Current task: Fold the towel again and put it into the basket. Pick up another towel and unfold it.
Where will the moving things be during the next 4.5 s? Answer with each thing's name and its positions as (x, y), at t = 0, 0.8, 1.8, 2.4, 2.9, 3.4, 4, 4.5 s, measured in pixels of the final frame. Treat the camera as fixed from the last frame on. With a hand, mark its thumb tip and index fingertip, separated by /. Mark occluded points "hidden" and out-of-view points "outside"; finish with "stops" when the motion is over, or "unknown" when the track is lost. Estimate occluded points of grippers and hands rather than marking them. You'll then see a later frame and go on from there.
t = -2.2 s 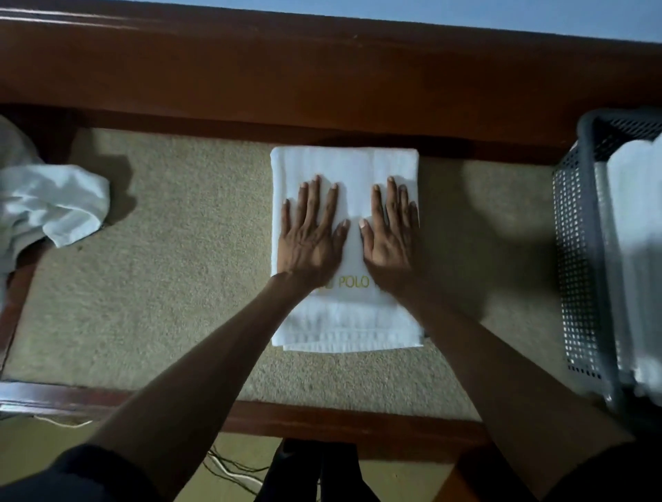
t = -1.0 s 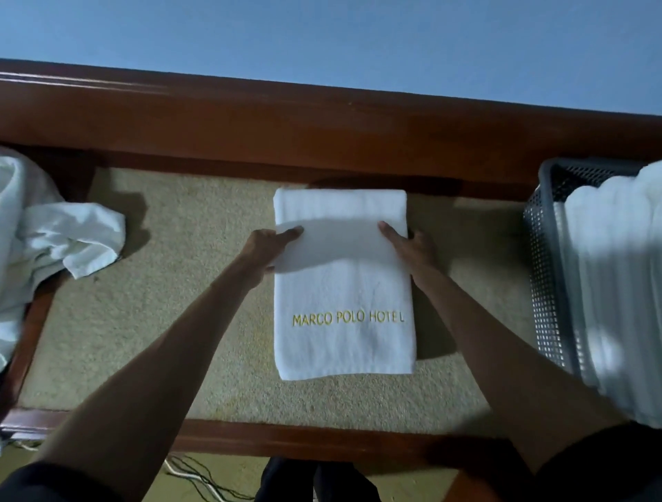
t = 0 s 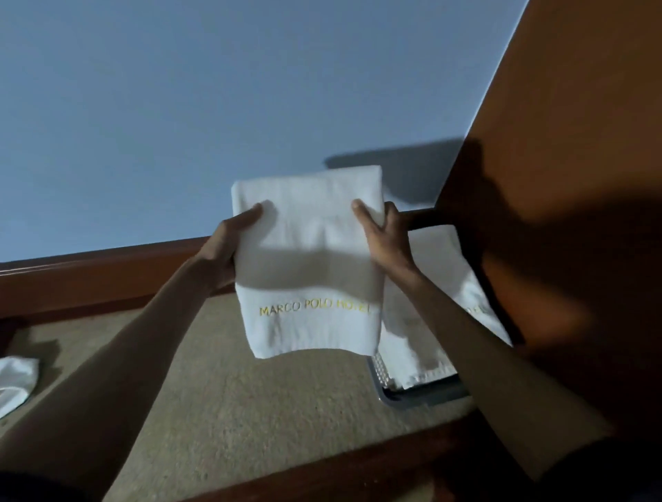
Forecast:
folded white towel with gold lettering: (310, 261) (430, 296) (361, 258) stops
left hand: (263, 210)/(281, 223) (388, 255)/(374, 257) (347, 262)/(345, 249) outside outside outside outside outside
right hand: (357, 205)/(365, 215) (458, 263)/(477, 261) (382, 274)/(378, 278) outside outside outside outside outside

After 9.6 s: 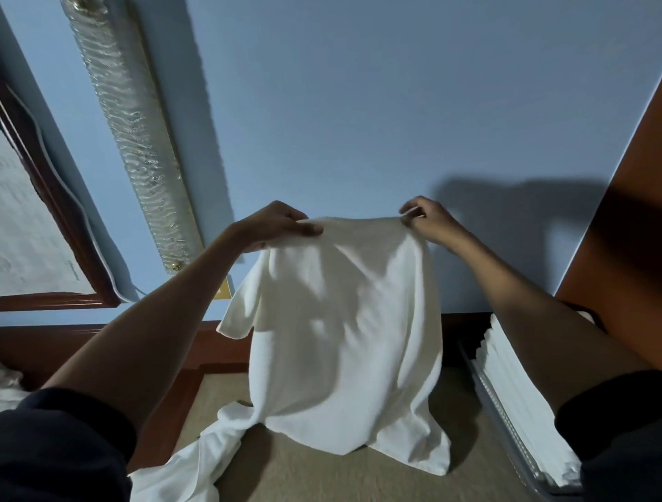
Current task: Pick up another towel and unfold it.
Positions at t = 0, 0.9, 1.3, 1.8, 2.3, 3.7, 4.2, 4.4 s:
large white towel with gold lettering: (343, 336) (348, 330) (353, 328) (355, 354) (374, 340) (288, 338) (333, 339) (340, 324)
left hand: (322, 230)/(301, 240) (294, 226)/(282, 237) (294, 198)/(284, 213) (355, 185)/(359, 178) (317, 190)/(307, 204) (237, 251)/(234, 256) (308, 231)/(306, 243) (291, 212)/(291, 225)
right hand: (400, 220)/(400, 216) (398, 201)/(414, 209) (402, 202)/(413, 206) (359, 222)/(361, 223) (352, 209)/(350, 224) (314, 237)/(342, 247) (322, 219)/(357, 223) (355, 212)/(381, 225)

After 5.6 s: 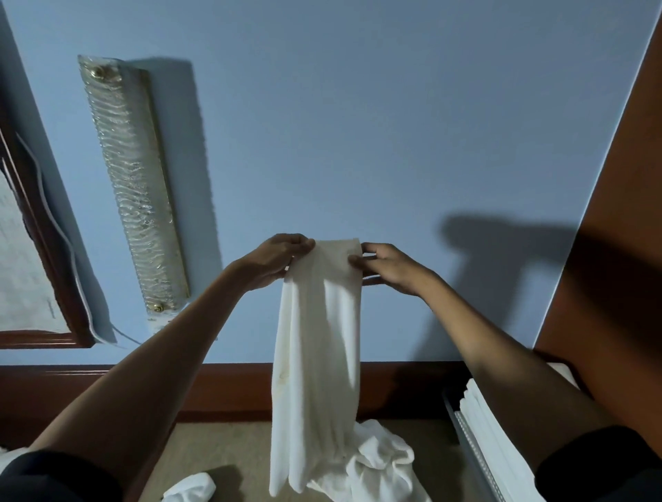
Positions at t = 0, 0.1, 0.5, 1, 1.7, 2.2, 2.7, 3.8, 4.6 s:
large white towel with gold lettering: (321, 367) (317, 366) (309, 369) (308, 349) (333, 371) (328, 362) (314, 370) (331, 357) (334, 364)
left hand: (316, 241)/(313, 258) (325, 249)/(321, 267) (309, 228)/(304, 245) (261, 206)/(257, 225) (329, 265)/(330, 256) (318, 226)/(309, 233) (252, 224)/(247, 231) (323, 198)/(305, 220) (321, 273)/(322, 246)
right hand: (350, 257)/(344, 257) (343, 249)/(341, 253) (326, 268)/(327, 274) (334, 248)/(331, 267) (330, 243)/(341, 255) (327, 242)/(335, 260) (343, 269)/(349, 285) (347, 264)/(369, 271) (344, 242)/(366, 256)

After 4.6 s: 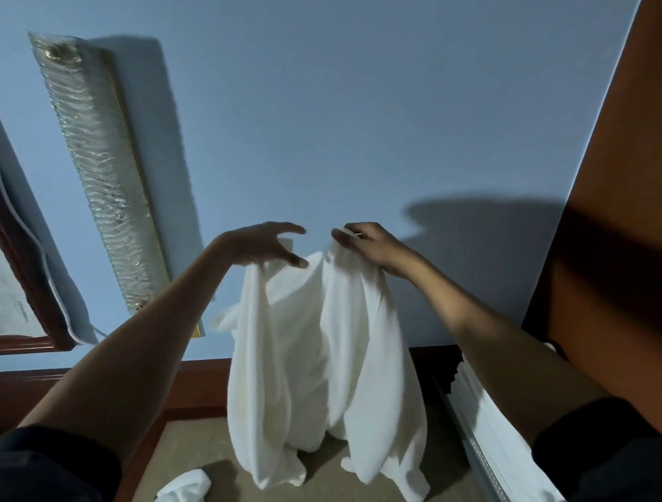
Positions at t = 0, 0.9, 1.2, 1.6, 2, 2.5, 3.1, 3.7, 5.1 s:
large white towel with gold lettering: (326, 357) (312, 345) (310, 367) (330, 369) (321, 360) (333, 370) (321, 374) (328, 408) (308, 334)
left hand: (309, 264)/(309, 236) (280, 194)/(275, 208) (288, 250)/(274, 244) (330, 242)/(320, 260) (304, 220)/(286, 233) (326, 248)/(321, 261) (293, 242)/(299, 240) (344, 290)/(336, 281) (172, 188)/(186, 184)
right hand: (331, 231)/(355, 245) (359, 269)/(359, 270) (349, 248)/(364, 262) (348, 260)/(360, 268) (358, 266)/(365, 275) (359, 265)/(364, 269) (368, 268)/(366, 263) (345, 273)/(342, 275) (382, 235)/(401, 238)

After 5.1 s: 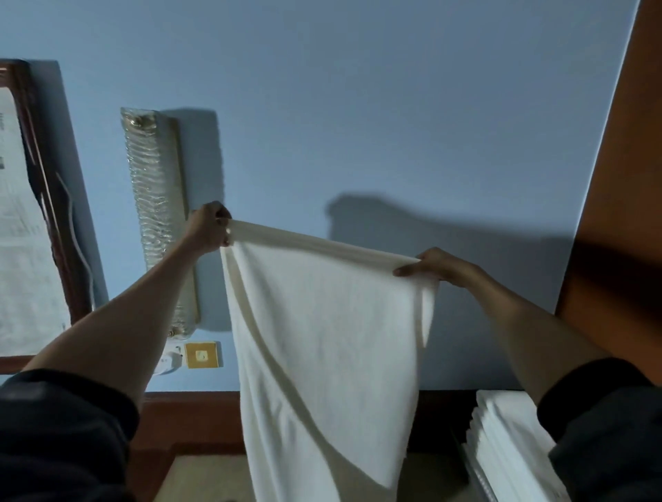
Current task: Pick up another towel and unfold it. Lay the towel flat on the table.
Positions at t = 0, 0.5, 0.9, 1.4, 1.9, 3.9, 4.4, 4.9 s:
large white towel with gold lettering: (326, 362) (307, 369) (301, 356) (260, 364) (251, 421) outside outside outside
left hand: (216, 227)/(228, 224) (154, 234)/(168, 229) (139, 234)/(150, 222) (116, 248)/(127, 236) (100, 260)/(117, 250) unknown
right hand: (395, 273)/(412, 276) (437, 279)/(473, 282) (461, 245)/(465, 234) (456, 240)/(455, 245) (481, 275)/(487, 282) (497, 489)/(499, 485) (444, 414)/(441, 412) (422, 440)/(431, 434)

